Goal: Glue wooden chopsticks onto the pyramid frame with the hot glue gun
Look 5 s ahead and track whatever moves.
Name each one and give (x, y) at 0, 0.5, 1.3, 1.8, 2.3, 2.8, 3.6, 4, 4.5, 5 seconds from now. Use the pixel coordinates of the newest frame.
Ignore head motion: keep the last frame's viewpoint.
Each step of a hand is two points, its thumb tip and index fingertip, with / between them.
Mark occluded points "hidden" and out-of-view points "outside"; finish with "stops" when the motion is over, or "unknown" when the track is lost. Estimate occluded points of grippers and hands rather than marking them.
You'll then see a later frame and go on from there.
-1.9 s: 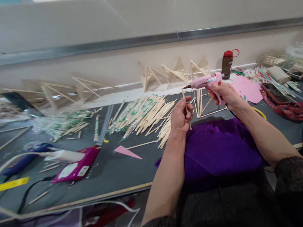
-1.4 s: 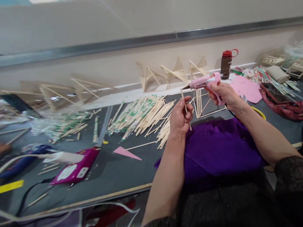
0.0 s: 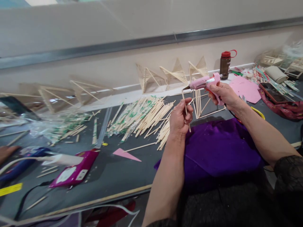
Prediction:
pink hot glue gun: (206, 82) (206, 82) (208, 80) (210, 80) (202, 86) (197, 90) (195, 96) stops
wooden chopstick: (186, 111) (186, 111) (187, 110) (181, 105) (151, 101) (153, 102) (155, 102) stops
left hand: (185, 97)/(191, 100) (186, 98)/(191, 100) (187, 98)/(189, 100) (179, 97)/(181, 97) (139, 100)/(138, 91) (142, 99)/(142, 91) (144, 97)/(144, 90) stops
right hand: (204, 82)/(209, 92) (205, 83)/(209, 93) (206, 80)/(210, 91) (207, 80)/(212, 90) (205, 89)/(210, 97) (202, 94)/(210, 103) (200, 97)/(210, 106) (199, 100)/(210, 106) stops

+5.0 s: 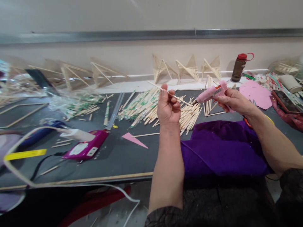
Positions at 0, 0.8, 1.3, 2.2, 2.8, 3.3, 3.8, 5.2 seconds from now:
pink hot glue gun: (213, 92) (213, 92) (223, 82) (276, 81) (263, 100) (294, 120) stops
wooden chopstick: (169, 94) (170, 94) (168, 95) (179, 93) (204, 73) (208, 66) (215, 65) (211, 79)
left hand: (162, 87)/(160, 81) (161, 87)/(160, 81) (159, 90)/(160, 88) (172, 90)/(179, 87) (209, 65)/(207, 66) (214, 61)/(210, 65) (210, 70)/(208, 73) (208, 103)/(207, 104)
right hand: (214, 96)/(222, 105) (215, 96)/(224, 106) (225, 81)/(220, 90) (268, 90)/(269, 84) (263, 93)/(274, 91) (211, 77)/(213, 79) (210, 73)/(215, 71) (209, 87)/(212, 85)

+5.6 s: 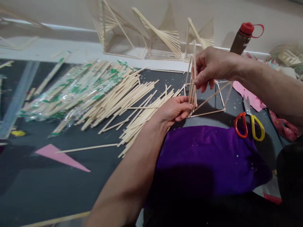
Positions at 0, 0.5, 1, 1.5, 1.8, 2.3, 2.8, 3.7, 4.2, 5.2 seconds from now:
wooden chopstick: (195, 74) (194, 81) (197, 83) (198, 84) (199, 85) (200, 85) (199, 88) (204, 91) (203, 91) (202, 96)
left hand: (193, 108)/(196, 104) (194, 110)/(196, 105) (195, 111)/(198, 106) (196, 112)/(198, 107) stops
right hand: (193, 87)/(196, 84) (192, 93)/(195, 89) (191, 94)/(196, 89) (195, 94)/(197, 91) (196, 94)/(198, 91) (196, 94)/(197, 91) (197, 92)/(202, 90) (221, 70)/(224, 69) (215, 72)/(220, 75) (213, 76)/(211, 81)

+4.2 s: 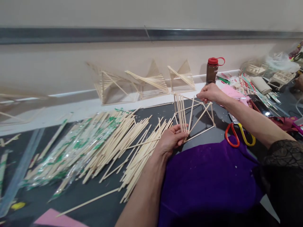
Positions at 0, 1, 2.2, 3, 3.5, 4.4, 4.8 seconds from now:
wooden chopstick: (191, 114) (191, 118) (187, 116) stops
right hand: (197, 96)/(201, 98) (196, 100)/(196, 104) (193, 105)/(187, 105) (184, 107)/(188, 108) (185, 107)/(188, 108) (184, 107)/(188, 108) (185, 97)/(188, 99)

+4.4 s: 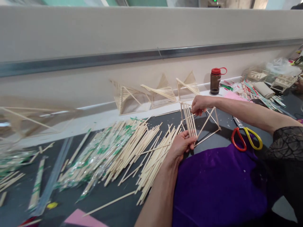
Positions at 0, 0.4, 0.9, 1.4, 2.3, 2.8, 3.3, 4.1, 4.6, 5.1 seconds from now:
right hand: (192, 114)/(195, 114) (192, 105)/(195, 106) (193, 106)/(191, 109) (193, 106)/(193, 108) (193, 107)/(193, 108) (193, 107)/(192, 105) (193, 106)/(192, 106) (190, 105)/(194, 105) (190, 105)/(193, 104) (190, 106)/(192, 106)

